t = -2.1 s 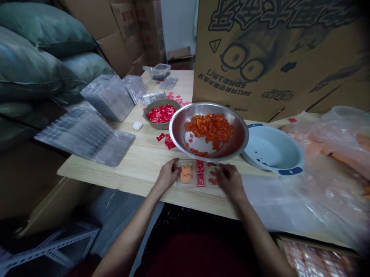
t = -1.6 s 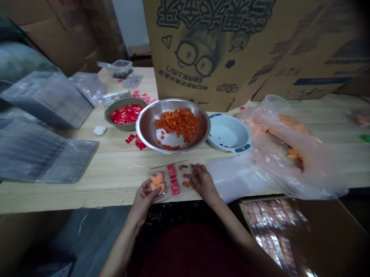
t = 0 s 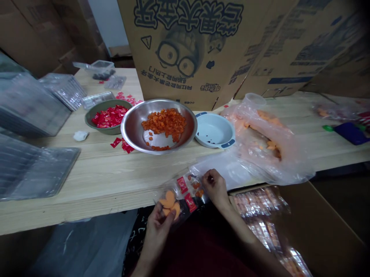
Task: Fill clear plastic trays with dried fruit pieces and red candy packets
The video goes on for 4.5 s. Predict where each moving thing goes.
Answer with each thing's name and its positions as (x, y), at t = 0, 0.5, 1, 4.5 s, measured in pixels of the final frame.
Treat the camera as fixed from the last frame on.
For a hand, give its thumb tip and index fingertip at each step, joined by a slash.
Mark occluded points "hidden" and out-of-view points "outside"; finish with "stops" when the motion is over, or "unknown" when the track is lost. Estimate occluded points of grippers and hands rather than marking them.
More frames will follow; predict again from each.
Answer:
clear tray filled with sweets: (184, 196) (187, 191) (197, 174) hidden
left hand: (177, 209)/(173, 200) (180, 200)/(177, 194) (191, 191)/(189, 186) outside
right hand: (205, 177)/(205, 180) (198, 176)/(197, 180) (195, 187)/(191, 190) unknown

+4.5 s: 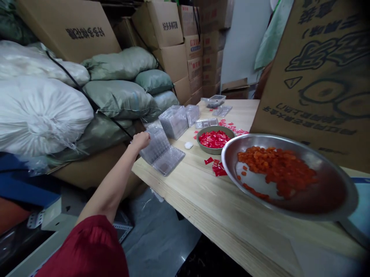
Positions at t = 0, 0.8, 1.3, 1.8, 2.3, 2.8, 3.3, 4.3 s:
clear plastic compartment tray: (149, 135) (233, 217) (247, 223) stops
small dark dried fruit piece: hidden hidden hidden hidden hidden outside outside (284, 232)
small orange dried fruit piece: hidden hidden hidden hidden hidden (260, 187) (257, 172) (277, 232)
left hand: (150, 140)/(149, 140) (231, 237)/(229, 241) (221, 166)/(223, 169) (226, 162)/(223, 165) (249, 184)/(250, 184) (258, 187)/(257, 191) (264, 174)/(260, 172) unknown

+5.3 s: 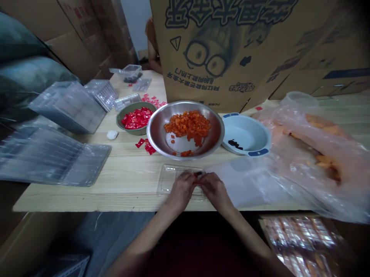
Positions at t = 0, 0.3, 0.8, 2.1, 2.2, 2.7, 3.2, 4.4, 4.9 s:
red candy packet: hidden hidden hidden hidden (159, 161) (158, 162) (184, 196) (188, 198) (188, 198)
left hand: (198, 184)/(201, 185) (172, 163)/(176, 160) (156, 151)/(158, 149) (171, 166)/(172, 167) (164, 162)/(165, 162) (159, 163)/(158, 162) (183, 194)/(188, 195) (140, 136)/(138, 124) unknown
right hand: (200, 183)/(199, 187) (208, 181)/(203, 180) (196, 147)/(192, 149) (192, 189)/(184, 184) (188, 186)/(179, 180) (182, 178)/(178, 180) (193, 178)/(191, 180) outside unknown

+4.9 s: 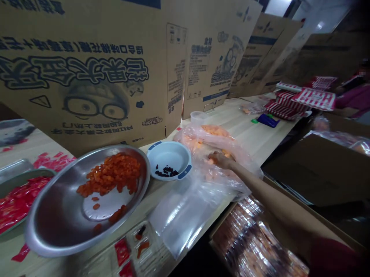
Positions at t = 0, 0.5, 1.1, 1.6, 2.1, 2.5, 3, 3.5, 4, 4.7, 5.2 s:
clear plastic compartment tray: (123, 259) (123, 259) (123, 259) (123, 259) (123, 259) (123, 259) (123, 259) (123, 259) (123, 259) outside outside
red candy packet: (122, 251) (122, 251) (122, 251) (122, 251) hidden hidden hidden hidden hidden outside (117, 275)
red candy packet: (128, 271) (128, 271) (128, 271) (128, 271) (128, 271) (128, 271) (128, 271) (128, 271) (128, 271) outside outside
pale orange mango-shaped sweets: hidden (216, 165) outside outside outside outside outside outside outside outside outside

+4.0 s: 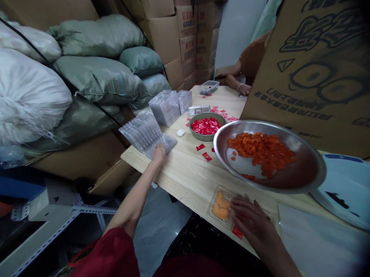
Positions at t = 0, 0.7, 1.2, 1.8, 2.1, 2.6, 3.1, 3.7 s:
clear plastic compartment tray: (240, 216) (243, 216) (240, 214) (243, 210) (245, 213) (234, 204) (244, 212) (264, 235)
red candy packet: hidden (247, 207) (243, 206) (246, 201) (247, 203) (233, 194) (243, 199) (264, 222)
red candy packet: (238, 231) (241, 225) (237, 223) (240, 218) (245, 222) (238, 213) (252, 220) (274, 251)
pale orange mango-shaped sweets: (221, 205) (224, 205) (222, 204) (224, 199) (225, 202) (216, 208) (227, 214) (242, 236)
clear plastic lid: (165, 144) (202, 191) (202, 186) (244, 209) (246, 212) (235, 203) (245, 211) (265, 234)
clear plastic lid: (165, 145) (182, 169) (179, 157) stops
small dark dried fruit piece: (265, 214) (265, 214) (265, 214) (266, 209) (267, 208) (246, 189) (258, 191) hidden
small orange dried fruit piece: (258, 211) (258, 211) (258, 211) (260, 210) (261, 209) (243, 192) (255, 193) hidden
small orange dried fruit piece: (255, 217) (255, 217) (255, 217) (255, 218) (259, 219) (245, 202) (259, 206) hidden
small orange dried fruit piece: (261, 221) (261, 221) (261, 221) (262, 222) (265, 223) (250, 201) (265, 205) hidden
left hand: (168, 148)/(166, 147) (196, 187)/(194, 182) (200, 179)/(200, 168) (222, 190)/(219, 186) (231, 209)/(220, 192) (223, 211)/(220, 201) (235, 219)/(230, 210) (256, 242)/(248, 231)
right hand: (235, 216)/(231, 208) (254, 213)/(254, 213) (297, 243)/(295, 237) (272, 226)/(272, 217) (282, 227)/(281, 218) (295, 234)/(290, 235) (295, 230)/(301, 243) (293, 228)/(286, 229)

